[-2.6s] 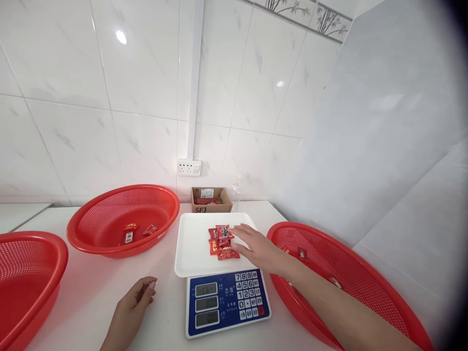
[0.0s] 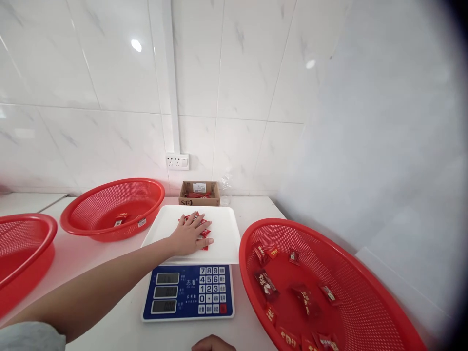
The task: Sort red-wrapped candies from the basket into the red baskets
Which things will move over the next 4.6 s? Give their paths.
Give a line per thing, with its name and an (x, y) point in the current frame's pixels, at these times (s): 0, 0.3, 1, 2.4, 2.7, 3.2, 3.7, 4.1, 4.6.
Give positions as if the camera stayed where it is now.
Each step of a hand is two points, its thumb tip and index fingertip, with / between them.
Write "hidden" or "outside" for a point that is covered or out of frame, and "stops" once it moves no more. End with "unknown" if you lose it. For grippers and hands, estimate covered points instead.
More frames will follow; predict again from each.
small pile of red-wrapped candies: (196, 228) (199, 238) (185, 237) (199, 237) (184, 235) stops
left hand: (211, 239)/(210, 222) (203, 228)/(205, 217) (147, 254)/(157, 231) (204, 234)/(208, 220) (210, 208)/(215, 190) (192, 175)/(199, 166) unknown

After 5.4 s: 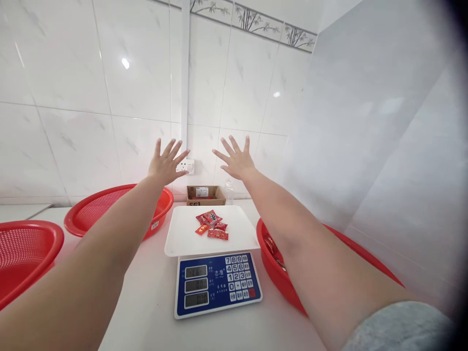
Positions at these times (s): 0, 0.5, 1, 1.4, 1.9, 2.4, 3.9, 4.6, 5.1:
red-wrapped candy with cartoon face: hidden hidden hidden (211, 224) (194, 200) (212, 212) (209, 209) (210, 209) (213, 210)
small pile of red-wrapped candies: (211, 225) (216, 223) (214, 222) (212, 225) (211, 207) stops
left hand: (195, 170)/(193, 149) (219, 230)/(214, 209) (208, 231)/(211, 223) (211, 226)/(211, 224) (198, 195)/(201, 196) (210, 208)/(208, 211) (212, 212)/(213, 204) (204, 206)/(208, 200) (211, 210)/(210, 197)
right hand: (220, 168)/(211, 152) (217, 236)/(211, 208) (221, 235)/(212, 213) (221, 235)/(211, 221) (199, 191)/(195, 186) (215, 211)/(212, 217) (215, 212)/(213, 209) (218, 216)/(212, 210) (219, 207)/(217, 215)

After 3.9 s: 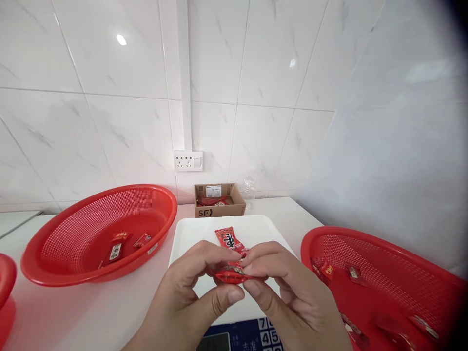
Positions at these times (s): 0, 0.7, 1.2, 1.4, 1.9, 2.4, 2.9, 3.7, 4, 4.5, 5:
red-wrapped candy with cartoon face: (233, 275) (238, 288) (246, 294) (245, 292) (245, 304) (241, 279) (249, 290) (239, 282) (238, 279) (231, 283) (246, 287)
left hand: (240, 281)/(243, 263) (225, 284)/(230, 249) (244, 303)/(237, 255) (240, 291)/(247, 297) (224, 285)/(235, 307) (229, 270)/(227, 308) (236, 286)/(241, 309) (236, 285)/(237, 252) (237, 281)/(234, 252) (244, 290)/(236, 272) (249, 294)/(240, 282)
right hand: (246, 278)/(244, 283) (259, 303)/(251, 321) (262, 285)/(253, 297) (259, 288)/(252, 301) (267, 295)/(256, 317) (249, 282)/(251, 321) (253, 297)/(251, 329) (249, 279)/(247, 289) (246, 281)/(243, 294) (241, 276)/(235, 278) (251, 280)/(247, 289)

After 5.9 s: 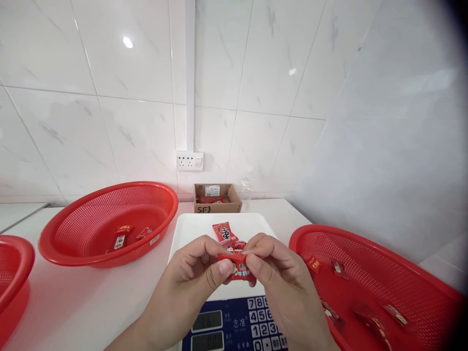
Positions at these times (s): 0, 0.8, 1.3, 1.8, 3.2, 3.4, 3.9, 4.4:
red-wrapped candy with cartoon face: (237, 267) (232, 263) (234, 270) (235, 266) (231, 258) (234, 264) (235, 269) (244, 266)
left hand: (234, 258)/(235, 271) (231, 256)/(237, 286) (238, 261)/(239, 289) (238, 267)/(232, 290) (215, 245)/(222, 256) (218, 251)/(221, 255) (223, 249)/(223, 248) (242, 274)/(246, 257)
right hand: (247, 253)/(247, 268) (241, 265)/(243, 294) (239, 256)/(243, 287) (235, 267)/(233, 294) (228, 267)/(241, 284) (233, 273)/(251, 296) (233, 303)/(244, 281) (243, 270)/(242, 270)

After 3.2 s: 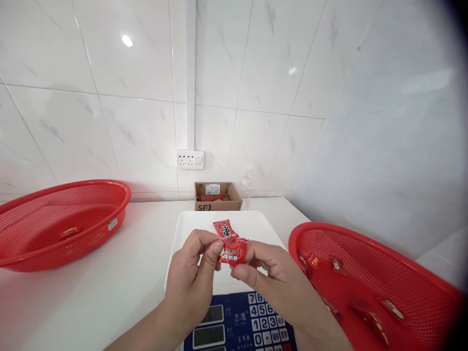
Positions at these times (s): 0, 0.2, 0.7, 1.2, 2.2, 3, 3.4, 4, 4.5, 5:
red-wrapped candy with cartoon face: (233, 253) (236, 258) (237, 262) (245, 258) (245, 276) (242, 261) (237, 256) (242, 261) (247, 260) (237, 255)
left hand: (217, 239)/(224, 250) (220, 244)/(223, 249) (225, 243)/(225, 242) (244, 266)/(248, 251) (240, 277)/(249, 277) (242, 266)/(234, 267) (242, 259)/(237, 283) (242, 262)/(238, 287) (229, 254)/(238, 262) (222, 239)/(223, 235)
right hand: (230, 260)/(242, 278) (235, 266)/(253, 289) (236, 293)/(246, 274) (245, 262)/(244, 263) (241, 287)/(244, 268) (241, 264)/(240, 275) (238, 260)/(237, 272) (239, 267)/(237, 272) (247, 257)/(244, 273) (233, 270)/(230, 233)

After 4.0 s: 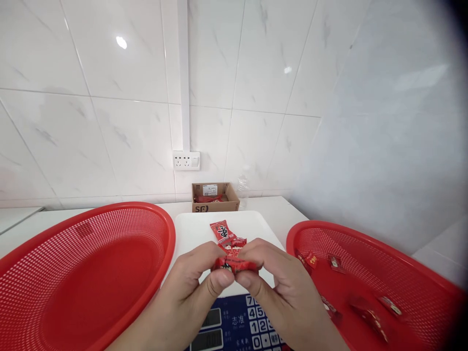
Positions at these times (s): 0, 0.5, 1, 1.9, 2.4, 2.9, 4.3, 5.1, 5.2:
red-wrapped candy with cartoon face: (236, 264) (241, 264) (231, 258) (235, 265) (232, 274) (237, 273) (229, 271) stops
left hand: (235, 266)/(232, 291) (222, 258)/(231, 266) (215, 242)/(217, 238) (238, 275)/(239, 256) (233, 279)/(236, 273) (239, 284)/(237, 270) (236, 263)/(253, 274) (244, 268)/(251, 290) (246, 271)/(250, 286)
right hand: (233, 270)/(231, 276) (241, 260)/(238, 276) (227, 273)/(224, 235) (240, 262)/(230, 258) (239, 278)/(234, 270) (241, 276)/(238, 271) (218, 304)/(220, 254) (227, 277)/(217, 261) (225, 278)/(216, 262)

